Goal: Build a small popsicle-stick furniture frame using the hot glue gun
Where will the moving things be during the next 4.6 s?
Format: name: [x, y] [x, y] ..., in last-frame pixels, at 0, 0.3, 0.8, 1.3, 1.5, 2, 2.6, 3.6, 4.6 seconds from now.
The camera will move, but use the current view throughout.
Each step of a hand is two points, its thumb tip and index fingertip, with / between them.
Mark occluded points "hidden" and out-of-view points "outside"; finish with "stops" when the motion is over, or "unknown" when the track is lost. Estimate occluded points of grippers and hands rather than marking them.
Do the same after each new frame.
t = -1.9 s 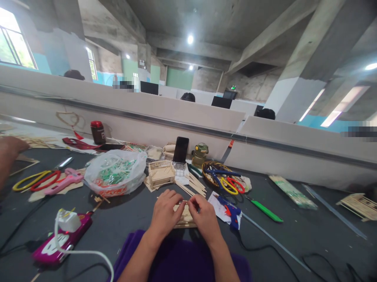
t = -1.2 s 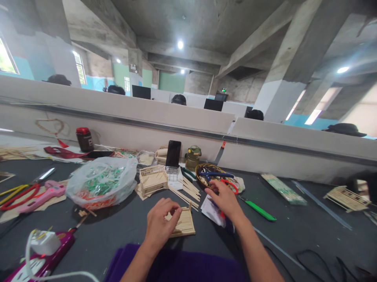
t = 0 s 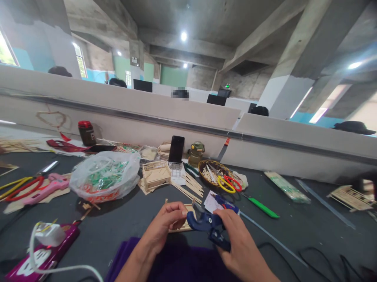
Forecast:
dark blue cutting pliers: [209, 225] [204, 230] [203, 235] [202, 234] [204, 237] [204, 240] [205, 239] [203, 231] [228, 264]
thin wooden stick: [188, 210] [190, 220] [190, 225] [189, 225] [189, 225] hidden hidden [191, 220] [181, 201]
left hand: [188, 213]/[185, 222] [190, 225]/[190, 228] [193, 229]/[193, 232] [193, 230]/[192, 232] [194, 235]/[193, 237] [198, 231]/[196, 239] [197, 232]/[194, 238] [196, 220]/[193, 230] [185, 204]/[184, 201]
right hand: [225, 246]/[213, 215] [220, 250]/[207, 219] [220, 253]/[206, 223] [218, 256]/[205, 224] [219, 260]/[206, 230] [208, 259]/[204, 254] [208, 256]/[204, 251] [202, 241]/[204, 251] [218, 220]/[213, 220]

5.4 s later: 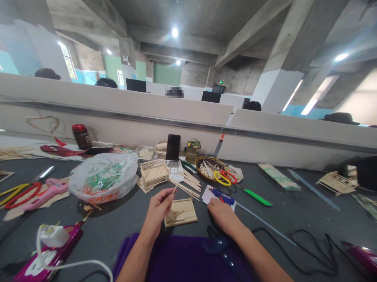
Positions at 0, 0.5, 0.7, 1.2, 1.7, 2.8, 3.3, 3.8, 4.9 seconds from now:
thin wooden stick: [174, 190] [168, 188] [170, 187] [172, 188] [173, 188] [178, 196] [177, 200] [179, 199] [178, 196]
left hand: [177, 194]/[177, 190] [171, 191]/[171, 187] [172, 192]/[172, 188] [174, 193]/[174, 190] [174, 194]/[175, 190] [169, 203]/[169, 193] [169, 201]/[172, 196] [169, 201]/[172, 199] [168, 200]/[169, 200]
right hand: [214, 210]/[210, 211] [215, 208]/[214, 212] [214, 208]/[212, 210] [216, 205]/[214, 206] [215, 209]/[215, 212] [189, 197]/[189, 196] [184, 200]/[183, 200] [192, 197]/[189, 198] [191, 195]/[187, 194]

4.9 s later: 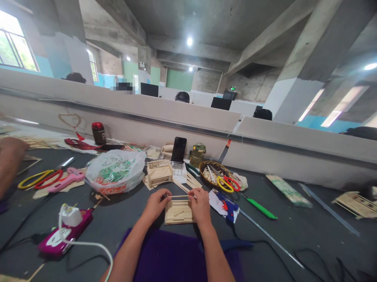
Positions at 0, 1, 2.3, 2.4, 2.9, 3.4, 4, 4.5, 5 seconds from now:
right hand: [193, 196]/[188, 195] [194, 197]/[190, 197] [194, 197]/[192, 192] [194, 197]/[193, 192] [197, 201]/[194, 196] [202, 211]/[199, 210] [196, 198]/[192, 193] stops

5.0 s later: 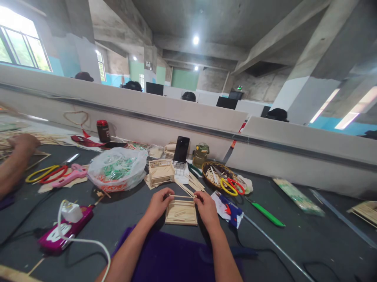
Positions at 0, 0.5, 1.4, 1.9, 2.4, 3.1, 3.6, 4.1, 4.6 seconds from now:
dark blue cutting pliers: [236, 252] [236, 252] [236, 252] [236, 252] [236, 252] [236, 252] [224, 256] [231, 258] [247, 264]
right hand: [197, 199]/[193, 195] [198, 200]/[193, 194] [193, 198]/[189, 194] [191, 198]/[188, 198] [192, 198]/[188, 198] [191, 198]/[187, 196] [228, 268]/[227, 269] unknown

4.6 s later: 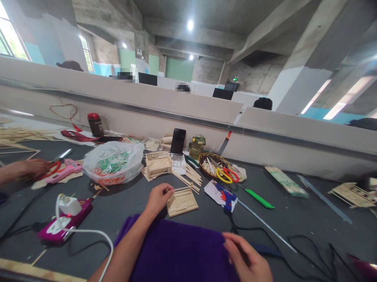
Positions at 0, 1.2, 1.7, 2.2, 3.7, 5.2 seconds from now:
popsicle-stick frame with flat base: [182, 202] [174, 203] [174, 204] [176, 203] stops

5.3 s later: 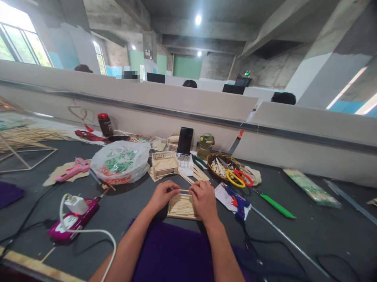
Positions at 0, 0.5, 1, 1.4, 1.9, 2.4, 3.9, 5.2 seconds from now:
right hand: [192, 191]/[190, 191] [207, 195]/[204, 190] [202, 196]/[199, 190] [202, 196]/[199, 190] [202, 197]/[199, 191] [203, 197]/[199, 191] [198, 193]/[195, 189] [224, 222]/[221, 221]

